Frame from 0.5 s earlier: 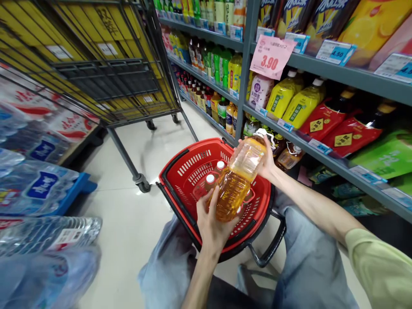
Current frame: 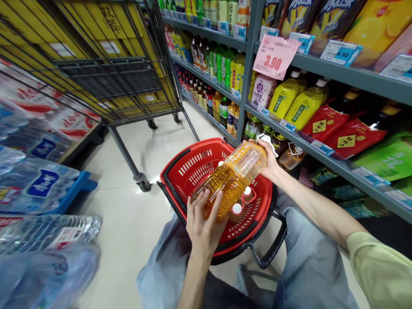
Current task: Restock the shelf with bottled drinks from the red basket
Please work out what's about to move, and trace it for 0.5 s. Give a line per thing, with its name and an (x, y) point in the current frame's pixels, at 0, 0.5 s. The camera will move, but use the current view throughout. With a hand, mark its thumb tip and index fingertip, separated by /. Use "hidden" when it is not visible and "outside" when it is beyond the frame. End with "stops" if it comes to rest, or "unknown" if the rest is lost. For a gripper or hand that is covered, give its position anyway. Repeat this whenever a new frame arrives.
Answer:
large amber tea bottle with white handle: (232, 178) (249, 188)
left hand: (221, 207)/(222, 192) (240, 226)/(223, 194)
right hand: (258, 140)/(252, 141) (277, 144)/(264, 144)

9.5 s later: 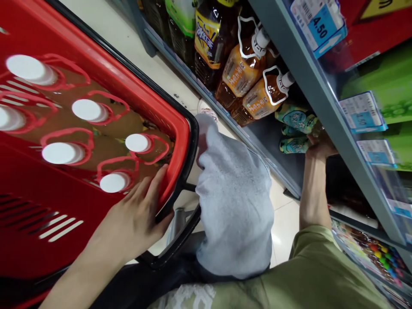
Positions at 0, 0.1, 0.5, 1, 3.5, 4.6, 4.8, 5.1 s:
guava drink bottle with green label: (301, 120) (299, 128) (294, 151) (307, 185) hidden (280, 132) stops
pink 7.00 price tag: hidden hidden (260, 125) (283, 148) (188, 81) (192, 100) (183, 98) (184, 94)
left hand: (169, 204)/(167, 164) (170, 205)/(166, 164) (171, 203)/(168, 165) (284, 178)/(290, 155) (165, 44)/outside (140, 58)/(146, 35) (136, 59)/(148, 36) (141, 59)/(152, 37)

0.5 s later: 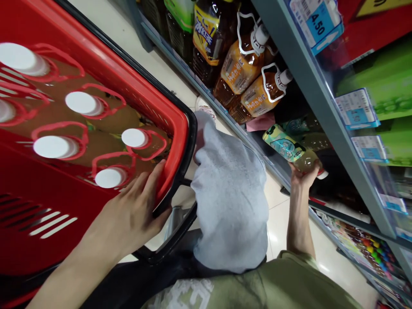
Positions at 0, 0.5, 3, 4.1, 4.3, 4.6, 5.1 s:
guava drink bottle with green label: (293, 150) (305, 183) hidden (279, 131) stops
pink 7.00 price tag: (260, 123) (282, 146) (189, 79) (192, 98) (184, 97) (184, 92) (178, 78)
left hand: (171, 199)/(168, 161) (283, 173)/(289, 152) (169, 41)/outside (143, 54)/(149, 32) (139, 55)/(151, 33) (144, 56)/(155, 34) (145, 57)/(156, 34)
right hand: (317, 161)/(316, 159) (334, 203)/(317, 193) unknown

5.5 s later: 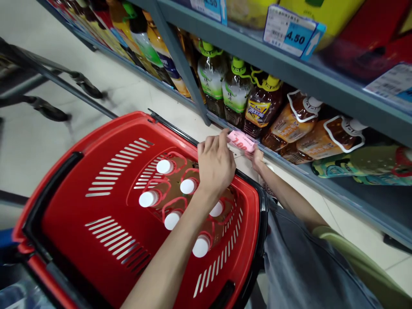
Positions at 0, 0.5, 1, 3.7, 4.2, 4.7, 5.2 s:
pink 7.00 price tag: (241, 142) (241, 141) (242, 144) (252, 135) (270, 147) stops
left hand: (226, 149)/(231, 131) (225, 151)/(231, 131) (225, 151)/(232, 133) (243, 133)/(241, 123) (136, 232)/(148, 206) (128, 285)/(144, 262) (146, 227)/(142, 199)
right hand: (254, 142)/(250, 147) (253, 143)/(252, 146) (252, 145)/(252, 150) (260, 142)/(260, 142) (378, 254)/(332, 231) outside outside

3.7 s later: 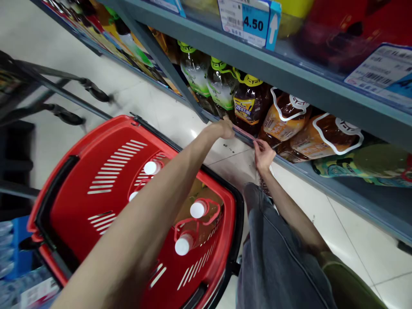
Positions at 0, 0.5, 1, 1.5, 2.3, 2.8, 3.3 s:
pink 7.00 price tag: (245, 134) (249, 152) stops
guava drink bottle with green label: (136, 197) (136, 197) (136, 197) (136, 197) (144, 192) (149, 190) (130, 208)
left hand: (233, 132)/(232, 121) (114, 236)/(131, 209) (118, 278)/(134, 258) (134, 227)/(131, 201) unknown
right hand: (254, 140)/(255, 139) (348, 288)/(305, 251) outside outside outside outside outside

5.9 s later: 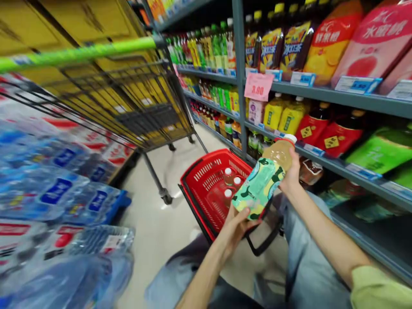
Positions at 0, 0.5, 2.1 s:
guava drink bottle with green label: (264, 180) (253, 184) (246, 197)
left hand: (250, 207)/(246, 192) (253, 214)/(237, 197) unknown
right hand: (291, 148)/(278, 148) (282, 149)/(263, 148) (282, 141)/(265, 151)

